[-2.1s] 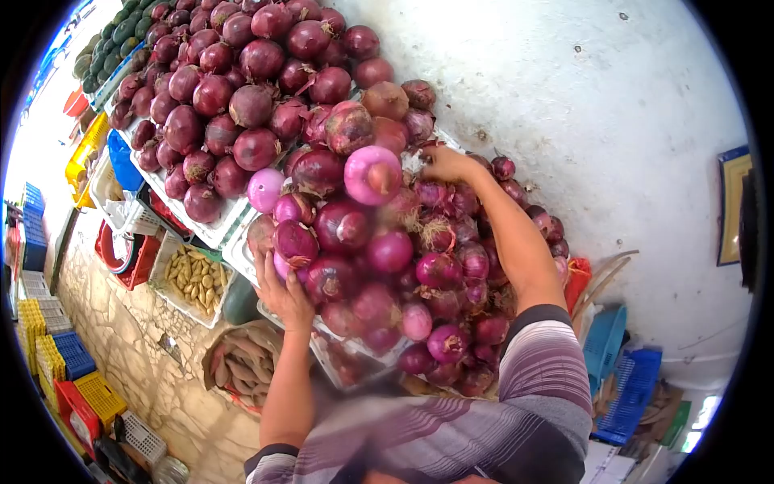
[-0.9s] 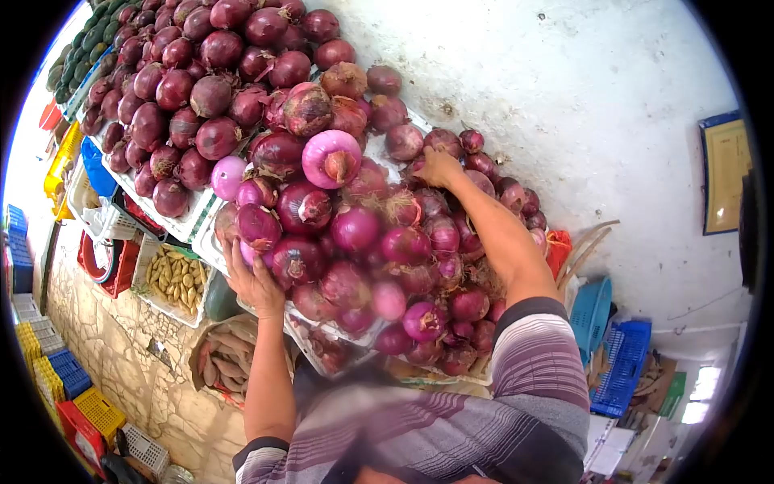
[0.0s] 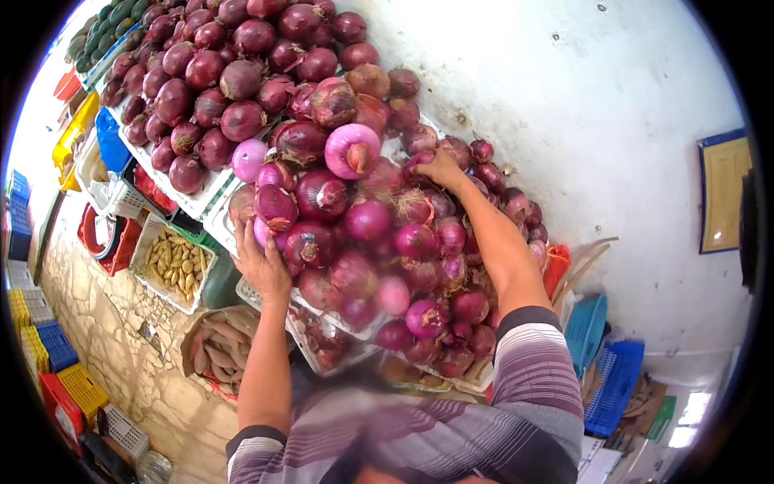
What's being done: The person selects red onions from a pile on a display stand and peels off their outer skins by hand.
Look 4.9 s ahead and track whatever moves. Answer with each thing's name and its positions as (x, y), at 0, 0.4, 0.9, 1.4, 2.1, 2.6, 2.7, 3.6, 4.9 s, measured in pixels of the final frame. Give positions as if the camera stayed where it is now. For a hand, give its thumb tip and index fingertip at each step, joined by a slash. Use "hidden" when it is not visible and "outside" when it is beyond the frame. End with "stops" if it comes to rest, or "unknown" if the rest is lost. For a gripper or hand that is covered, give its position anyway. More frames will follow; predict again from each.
large magenta-red onion: (420, 168) (448, 180) (363, 424) (318, 443) (321, 431) (325, 416) (320, 412) (341, 382) (291, 324)
left hand: (269, 238)/(248, 221) (270, 238)/(248, 221) (349, 360)/(329, 298) (328, 392)/(315, 345) (289, 404)/(322, 361) (284, 397)/(323, 365) (279, 397)/(317, 363) (343, 384)/(326, 354) (304, 331)/(300, 330)
right hand: (411, 171)/(427, 150) (456, 160)/(449, 139) (363, 368)/(393, 303) (328, 400)/(335, 374) (395, 384)/(382, 380) (397, 373)/(386, 364) (392, 375)/(387, 361) (354, 373)/(356, 350) (356, 370)/(357, 358)

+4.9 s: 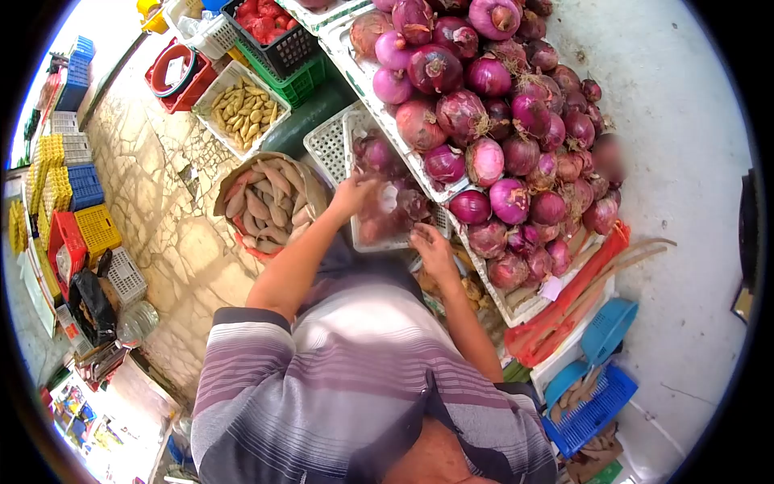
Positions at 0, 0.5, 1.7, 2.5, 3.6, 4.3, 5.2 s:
dark purple onion: (541, 56) (541, 56) (570, 80) (534, 45) (546, 68) (546, 68) hidden
glossy dark red onion: hidden hidden hidden (575, 73) (573, 58) (531, 37) (531, 37)
left hand: (371, 182)/(365, 183) (351, 128)/(340, 119) (363, 28)/(353, 19) stops
right hand: (413, 235)/(416, 226) (421, 222)/(422, 212) (560, 88)/(575, 91) (538, 69)/(544, 65) (597, 67)/(592, 67) (567, 82)/(567, 66) (558, 49)/(562, 48)

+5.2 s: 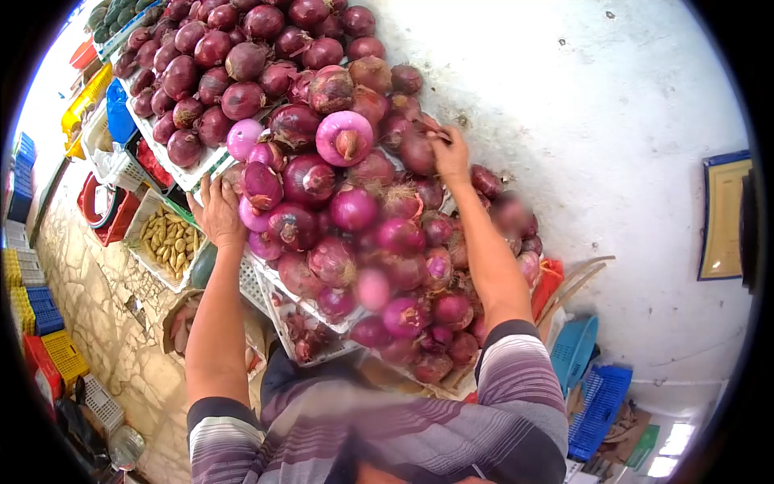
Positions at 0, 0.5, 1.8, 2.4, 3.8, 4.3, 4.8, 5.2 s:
red onion with pale papery skin: hidden hidden (511, 220) (511, 236) (318, 367) (318, 368) (296, 344) (266, 363)
orange-red onion: (426, 131) (441, 190) (464, 246) stops
left hand: (225, 184)/(217, 176) (226, 184)/(219, 175) (229, 188)/(219, 174) (228, 186)/(218, 174) (300, 352)/(315, 343) (306, 376)/(306, 343) (279, 349)/(285, 313) (254, 350)/(266, 329)
right hand: (429, 135)/(434, 129) (440, 200)/(435, 205) (512, 239)/(522, 227) (513, 244)/(529, 229) (318, 374)/(339, 344) (345, 361)/(343, 342) (322, 346)/(322, 315) (273, 379)/(269, 353)

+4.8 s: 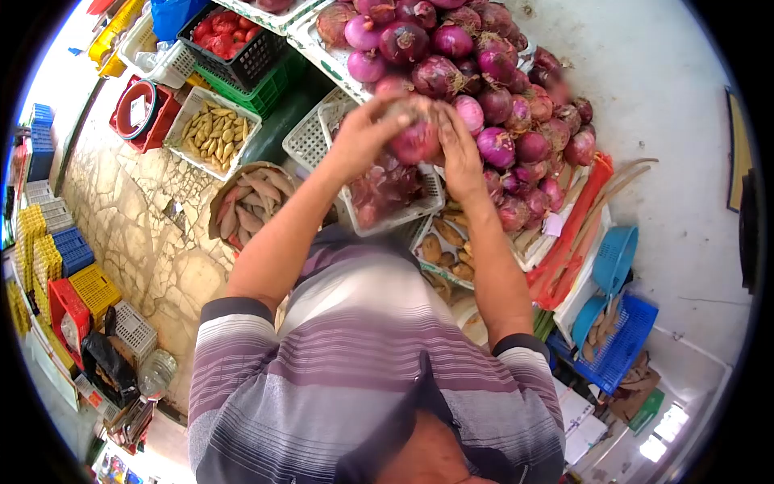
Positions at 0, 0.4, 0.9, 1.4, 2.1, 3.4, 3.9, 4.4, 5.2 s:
red onion with pale papery skin: (412, 131) (380, 148) (390, 160) (395, 174) (399, 179) (389, 167) (395, 174) (390, 170) (397, 180)
left hand: (407, 116)/(406, 96) (372, 127)/(381, 116) (390, 146)/(392, 128) (396, 159)/(401, 141) (399, 162)/(406, 145) (381, 148)/(388, 136) (392, 160)/(391, 141) (374, 150)/(390, 144) (397, 169)/(393, 151)
right hand: (445, 125)/(439, 106) (393, 155)/(395, 122) (403, 171)/(414, 156) (419, 178)/(425, 173) (422, 190)/(427, 180) (443, 199)/(440, 196) (417, 184)/(414, 189) (441, 196)/(435, 201) (427, 186)/(428, 176)

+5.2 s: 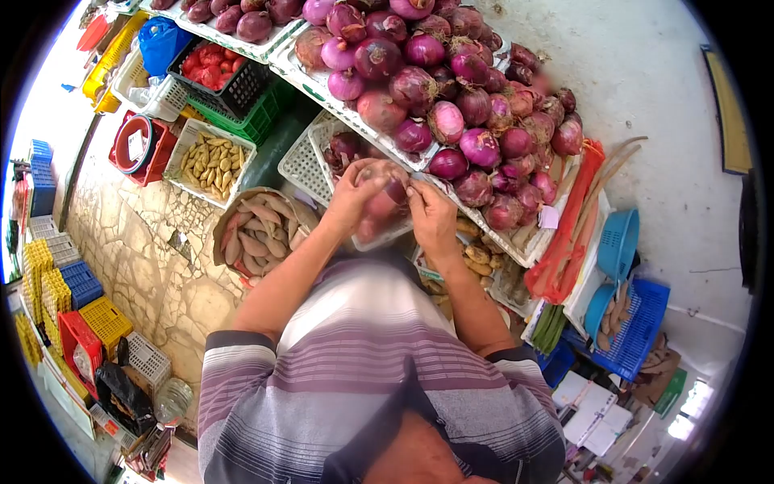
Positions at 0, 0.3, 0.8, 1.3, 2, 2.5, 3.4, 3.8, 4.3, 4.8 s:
red onion with pale papery skin: (383, 190) (384, 193) (386, 198) (392, 205) (387, 198) (386, 203) (390, 196) (394, 199) stops
left hand: (381, 179)/(378, 163) (382, 182)/(377, 167) (384, 189)/(382, 171) (386, 202)/(389, 180) (386, 192)/(389, 177) (383, 198)/(387, 181) (398, 217)/(389, 174) (402, 223)/(392, 177) stops

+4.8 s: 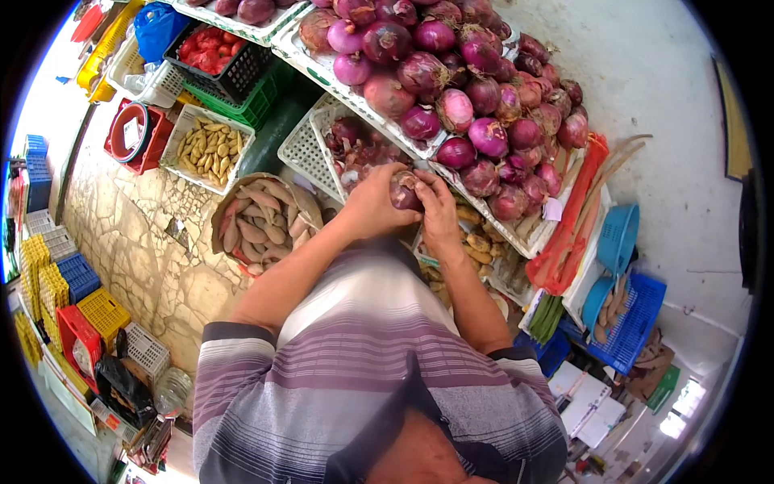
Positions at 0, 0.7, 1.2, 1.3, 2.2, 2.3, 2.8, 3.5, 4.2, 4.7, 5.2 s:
red onion with pale papery skin: (408, 191) (404, 193) (410, 197) (409, 195) (401, 194) (400, 195) (396, 180) (407, 199) (408, 186) (410, 189) (415, 191)
left hand: (414, 216)/(402, 167) (411, 212)/(410, 169) (416, 219)/(414, 172) (418, 220)/(415, 171) (401, 184)/(406, 165) (399, 181)/(404, 168) (381, 162)/(398, 163) (403, 197)/(410, 171) (406, 192)/(402, 156) (412, 201)/(404, 161) (423, 210)/(408, 165)
right hand: (419, 186)/(415, 173) (431, 198)/(426, 179) (433, 196)/(426, 172) (432, 197)/(424, 172) (431, 189)/(432, 186) (433, 186)/(431, 185) (420, 195)/(425, 179) (429, 187)/(427, 171) (424, 202)/(429, 169) (428, 197)/(431, 173) (434, 193)/(435, 174)

